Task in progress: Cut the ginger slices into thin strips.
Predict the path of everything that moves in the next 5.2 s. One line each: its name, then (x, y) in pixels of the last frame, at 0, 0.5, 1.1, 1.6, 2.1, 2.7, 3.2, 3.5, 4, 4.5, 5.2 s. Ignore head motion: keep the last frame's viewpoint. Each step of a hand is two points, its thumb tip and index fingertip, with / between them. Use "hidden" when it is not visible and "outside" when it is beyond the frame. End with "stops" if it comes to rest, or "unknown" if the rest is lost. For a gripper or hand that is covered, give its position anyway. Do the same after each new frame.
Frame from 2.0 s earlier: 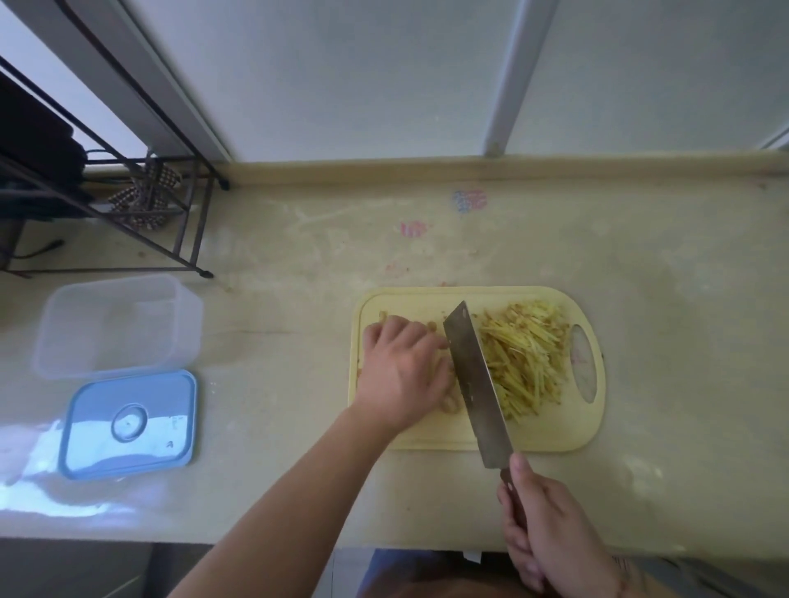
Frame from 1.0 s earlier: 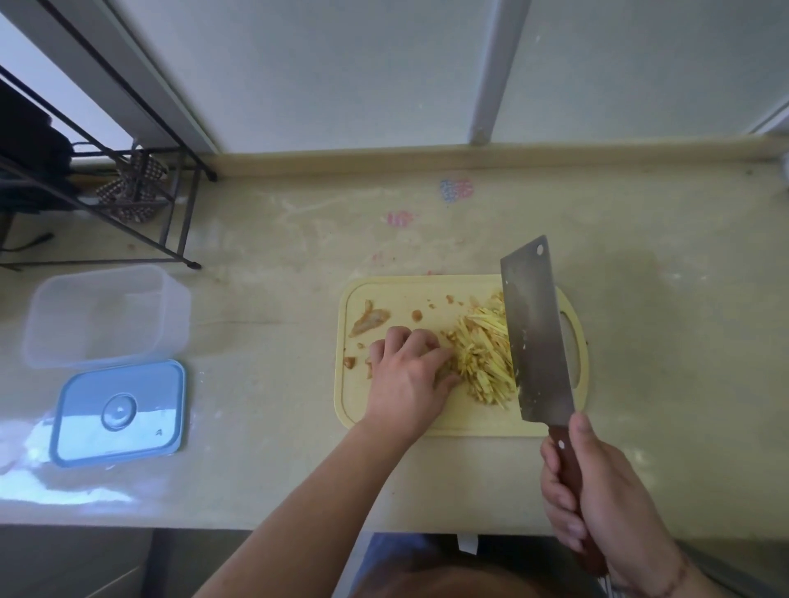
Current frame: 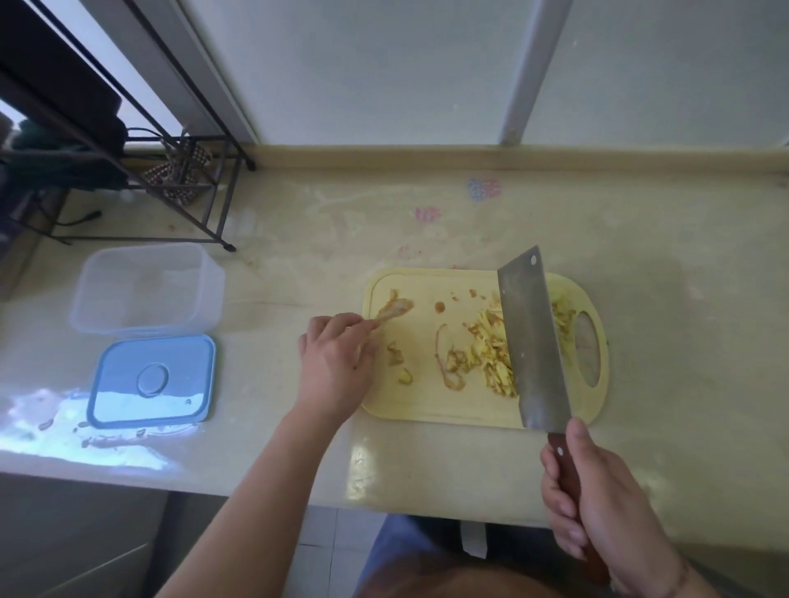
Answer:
cleaver with wooden handle: (539, 364) (562, 366) (557, 361) (549, 366) (551, 369) (559, 367) (554, 371) (568, 374) (514, 392) (530, 379) (495, 390)
left hand: (371, 339)/(372, 329) (475, 363)/(484, 349) (396, 324)/(403, 314) (474, 371)/(474, 355) (476, 379)/(474, 378) (411, 353)/(419, 350) (432, 327)/(448, 312) (469, 335)/(472, 331) (376, 331)/(392, 323) (465, 378)/(459, 374) (446, 382)/(443, 370)
right hand: (570, 411)/(549, 482) (597, 429)/(569, 487) (586, 400)/(564, 477) (581, 421)/(560, 484) (577, 410)/(560, 485) (593, 422)/(568, 485) (582, 421)/(563, 488) (596, 425)/(573, 492) (543, 439)/(545, 502) (554, 432)/(549, 492) (518, 439)/(529, 499)

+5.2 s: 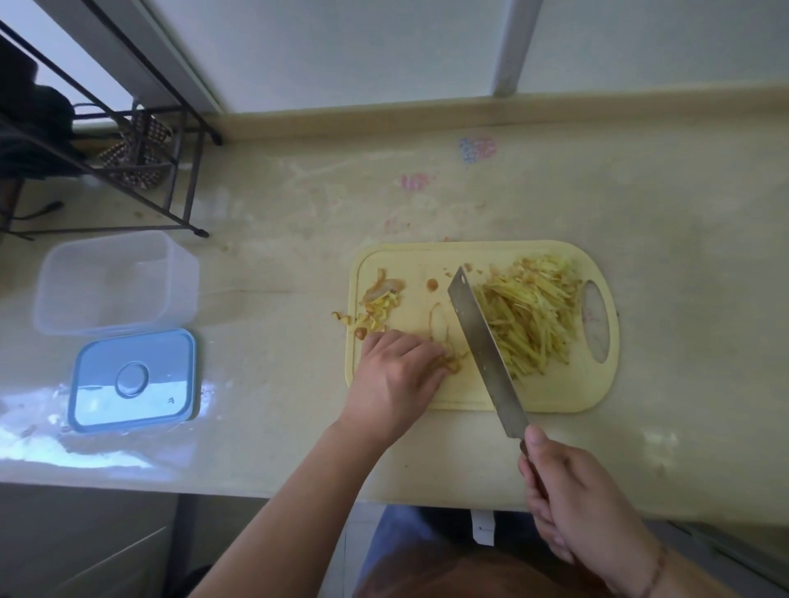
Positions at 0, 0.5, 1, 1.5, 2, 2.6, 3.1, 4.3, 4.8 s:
cleaver with wooden handle: (494, 375) (494, 367) (496, 366) (500, 371) (502, 376) (502, 376) (515, 378) (472, 382) (470, 388)
ginger slices: (443, 342) (440, 338) (439, 325) (445, 335) (445, 335) (445, 335) (450, 351) (443, 349) (440, 352)
left hand: (442, 366)/(438, 353) (450, 359)/(444, 344) (442, 353)/(437, 359) (374, 306)/(383, 284) (452, 359)/(456, 360) (370, 319)/(385, 308) (446, 365)/(442, 342) (440, 365)/(438, 347) (427, 360)/(433, 356)
right hand: (520, 429)/(534, 490) (518, 420)/(532, 478) (522, 418)/(537, 476) (530, 422)/(542, 481) (528, 428)/(540, 486) (530, 428)/(541, 488) (539, 430)/(546, 496) (515, 434)/(525, 489) (507, 435)/(520, 496)

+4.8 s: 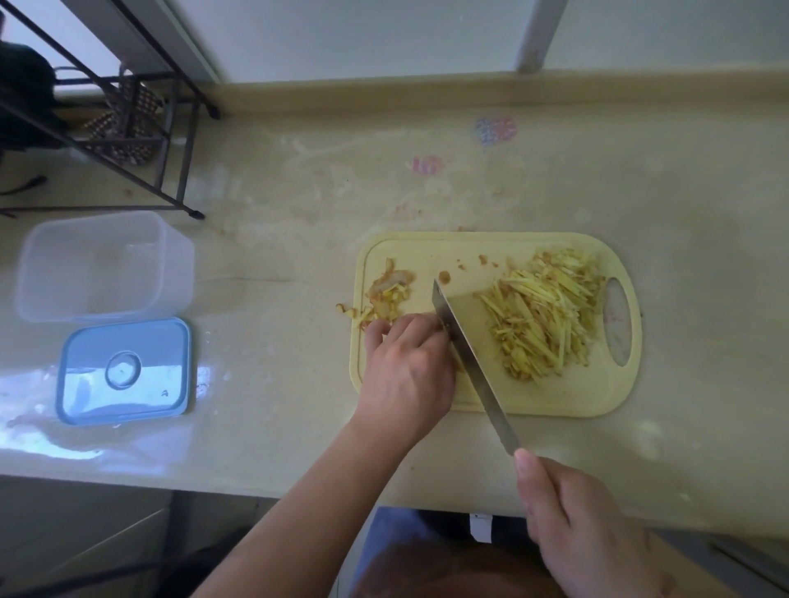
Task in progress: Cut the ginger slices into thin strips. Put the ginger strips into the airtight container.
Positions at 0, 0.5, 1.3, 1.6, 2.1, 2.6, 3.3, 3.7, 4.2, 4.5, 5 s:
cleaver with wooden handle: (485, 391) (480, 383) (466, 366) (471, 378) (476, 403) (562, 365) (619, 356) (562, 352) (643, 320) (645, 328) (414, 329)
ginger slices: (455, 354) (461, 354) (471, 355) (471, 355) (471, 355) hidden hidden hidden hidden hidden hidden
left hand: (437, 358)/(443, 354) (436, 353)/(443, 353) (430, 354)/(439, 367) (407, 379)/(438, 367) (405, 344)/(421, 336) (495, 359)/(493, 363) (464, 345)/(468, 327) (393, 275)/(382, 259) (461, 320)/(471, 297) (420, 322)/(438, 283) (170, 290)/(140, 269)
right hand: (525, 444)/(535, 507) (529, 448)/(530, 505) (497, 422)/(513, 484) (502, 439)/(510, 498) (515, 467)/(527, 527) (599, 413)/(595, 480) (669, 395)/(686, 463) (603, 391)/(625, 462) (644, 404)/(655, 465) (638, 420)/(702, 489) (448, 422)/(498, 451)

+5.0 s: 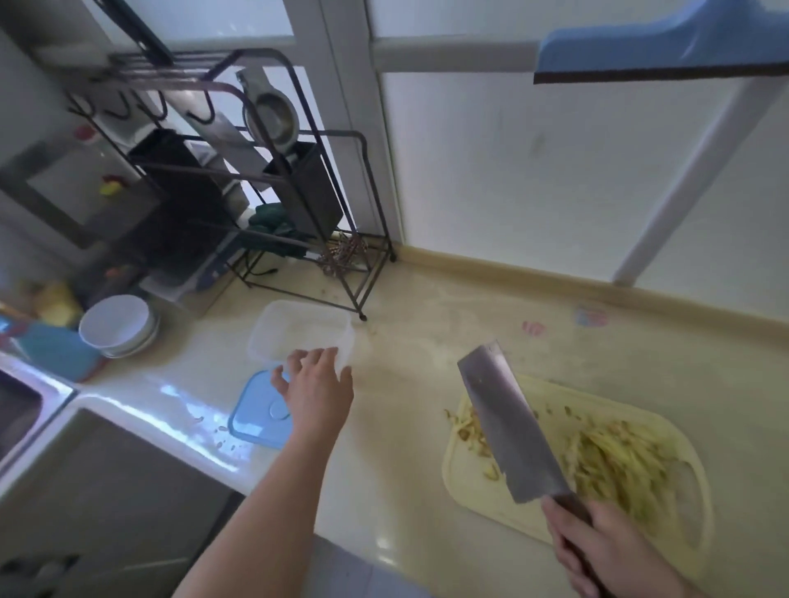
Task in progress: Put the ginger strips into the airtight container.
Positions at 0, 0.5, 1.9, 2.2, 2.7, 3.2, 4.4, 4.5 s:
cleaver with wooden handle: (520, 441) (557, 463) (694, 519) (702, 519) (715, 505) (522, 388) (483, 367) (519, 365)
clear plastic container: (301, 333) (412, 352) (402, 355) stops
bunch of ginger strips: (620, 466) (620, 466) (633, 451) (637, 454) (649, 441) (467, 346) (428, 371) (428, 371)
left hand: (342, 363)/(327, 344) (447, 400)/(452, 390) (669, 464)/(643, 419) (677, 461)/(651, 422) (683, 448)/(656, 410) (489, 344)/(468, 321) (425, 338)/(425, 346) (436, 347)/(435, 350)
right hand: (539, 514)/(570, 560) (561, 528)/(596, 579) (715, 563)/outside (729, 569)/outside (754, 562)/outside (541, 414)/(556, 448) (511, 389)/(554, 417) (548, 391)/(582, 425)

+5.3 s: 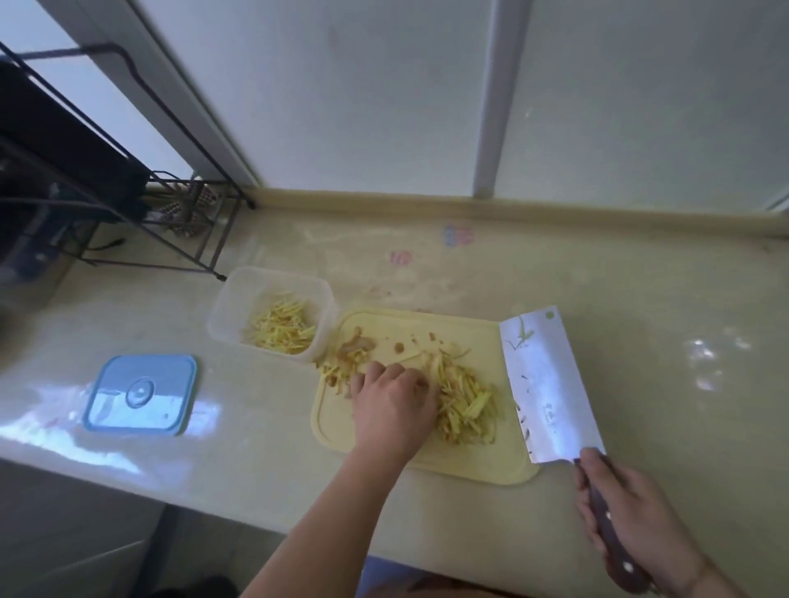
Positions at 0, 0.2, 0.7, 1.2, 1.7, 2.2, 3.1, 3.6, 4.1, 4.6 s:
cleaver with wooden handle: (556, 407) (545, 412) (542, 412) (467, 420) (433, 435) (430, 428) (415, 439) (410, 439) (410, 438) (431, 401)
left hand: (435, 389)/(425, 396) (426, 388)/(425, 398) (417, 380)/(418, 401) (398, 401)/(404, 412) (398, 425)/(401, 411) (399, 425)/(399, 417) (400, 426)/(397, 404) (396, 416)/(396, 411) (401, 422)/(394, 421) (396, 423)/(396, 416)
right hand: (579, 451)/(585, 495) (570, 454)/(577, 497) (568, 455)/(577, 496) (488, 473)/(502, 512) (447, 497)/(456, 530) (437, 493)/(449, 524) (422, 512)/(432, 535) (413, 494)/(426, 508) (408, 488)/(423, 495) (433, 462)/(449, 505)

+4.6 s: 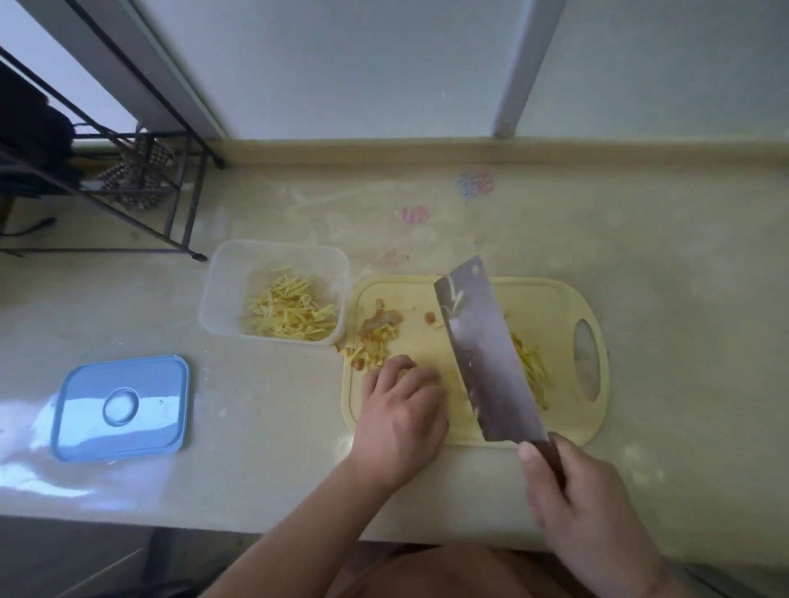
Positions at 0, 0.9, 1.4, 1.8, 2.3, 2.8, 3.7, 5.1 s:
cleaver with wooden handle: (496, 376) (558, 374) (563, 381) (564, 346) (319, 272) (312, 269) (302, 276) (306, 289)
bunch of ginger strips: (531, 370) (519, 362) (532, 354) (527, 316) (271, 254) (283, 288) (224, 317) (224, 317)
left hand: (441, 402)/(440, 395) (523, 356)/(473, 315) (547, 349)/(506, 312) (546, 306)/(494, 264) (283, 241)/(241, 212) (253, 271)/(226, 236) (279, 270)/(231, 238) (274, 283)/(247, 246)
right hand: (517, 445)/(536, 487) (577, 416)/(600, 456) (579, 425)/(597, 468) (581, 398)/(599, 442) (340, 303)/(371, 335) (334, 291)/(377, 319) (333, 307)/(382, 332) (345, 314)/(403, 336)

